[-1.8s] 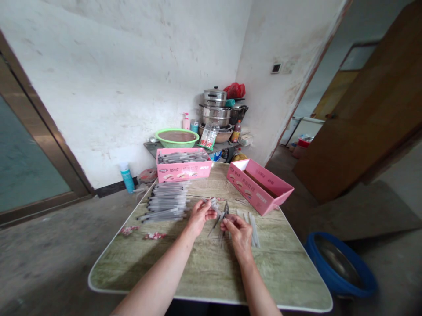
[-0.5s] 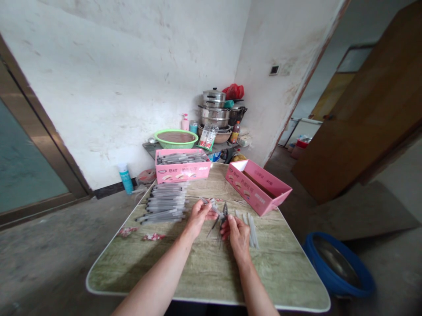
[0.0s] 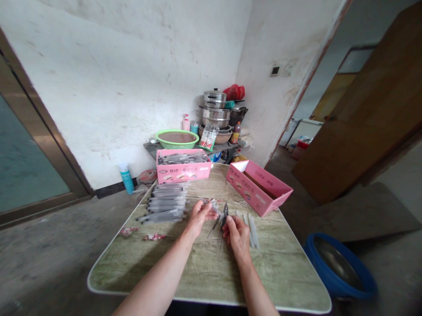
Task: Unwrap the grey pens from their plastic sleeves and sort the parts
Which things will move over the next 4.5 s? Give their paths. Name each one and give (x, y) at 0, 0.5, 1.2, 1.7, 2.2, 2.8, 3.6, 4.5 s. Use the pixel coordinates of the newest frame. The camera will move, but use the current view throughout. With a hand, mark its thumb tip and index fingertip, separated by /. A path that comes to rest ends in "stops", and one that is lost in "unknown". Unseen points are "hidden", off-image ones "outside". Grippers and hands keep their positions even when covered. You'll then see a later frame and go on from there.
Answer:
translucent grey pen: (214, 210) (214, 210) (214, 210) (214, 210) (214, 210) (215, 210) (232, 203) (226, 204)
left hand: (213, 204)/(211, 204) (214, 204)/(212, 204) (214, 204)/(212, 205) (213, 204)/(212, 205) (213, 204)/(212, 204) (214, 206)/(213, 205) (216, 216)/(224, 211) (213, 209)/(212, 205)
right hand: (229, 218)/(225, 225) (228, 219)/(225, 225) (226, 218)/(225, 224) (228, 218)/(225, 228) (227, 218)/(225, 225) (226, 219)/(224, 230) (238, 216)/(233, 224) (235, 217)/(232, 228)

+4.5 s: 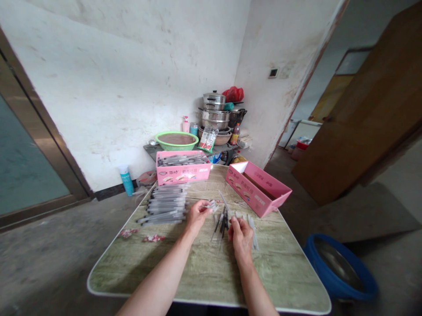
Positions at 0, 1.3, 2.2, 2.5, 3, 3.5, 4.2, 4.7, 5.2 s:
translucent grey pen: (226, 205) (211, 214) (213, 215) (208, 209) (167, 180) (176, 185) (172, 187) (172, 187) hidden
clear pen cap: (207, 206) (196, 202) (198, 201) (196, 199) hidden hidden hidden hidden hidden
left hand: (212, 210)/(211, 206) (200, 199)/(198, 199) (203, 200)/(202, 199) (199, 197)/(196, 193) (172, 182)/(175, 174) (183, 192)/(189, 187) (209, 210)/(215, 206) stops
right hand: (234, 217)/(231, 229) (221, 224)/(220, 233) (224, 222)/(221, 230) (224, 220)/(223, 233) (227, 221)/(225, 232) (232, 220)/(229, 230) (238, 221)/(236, 224) (233, 228)/(232, 232) (234, 229)/(234, 231)

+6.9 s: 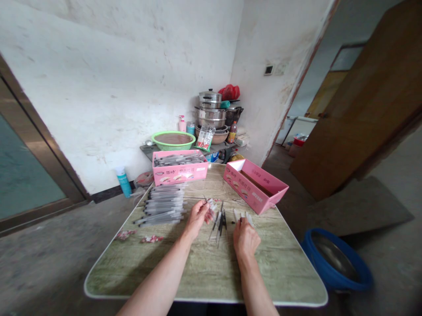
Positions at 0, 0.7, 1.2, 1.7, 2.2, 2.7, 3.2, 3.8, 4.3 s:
translucent grey pen barrel: (236, 217) (246, 214) (248, 214) (238, 216) (228, 214) (202, 206) (199, 206) (202, 203) (204, 207)
thin ink refill: (205, 205) (214, 220) (218, 224) (221, 226) (221, 224) hidden hidden hidden hidden
left hand: (210, 204)/(210, 207) (223, 221)/(225, 226) (225, 229)/(228, 234) (225, 223)/(224, 218) (224, 220)/(223, 227) (202, 203)/(204, 202) (202, 202)/(204, 202) (207, 203)/(208, 203) (214, 210)/(213, 208)
right hand: (240, 222)/(239, 224) (246, 215)/(243, 220) (247, 215)/(245, 219) (237, 215)/(235, 220) (228, 216)/(227, 224) (234, 215)/(231, 221) (247, 216)/(242, 218) (231, 221)/(230, 222) (230, 219)/(230, 220)

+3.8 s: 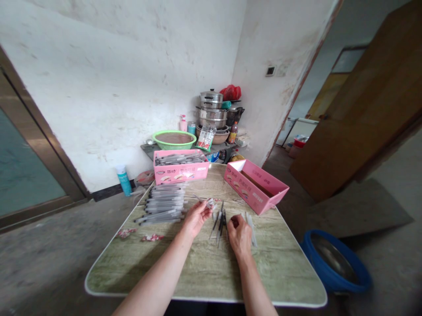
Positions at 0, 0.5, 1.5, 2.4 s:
translucent grey pen barrel: (203, 202) (205, 207) (208, 209) (211, 210)
small black pen tip: (233, 223) (228, 223) (223, 220) (224, 218)
left hand: (207, 202)/(209, 203) (215, 210)/(214, 208) (218, 213)/(216, 211) (218, 213)/(216, 212)

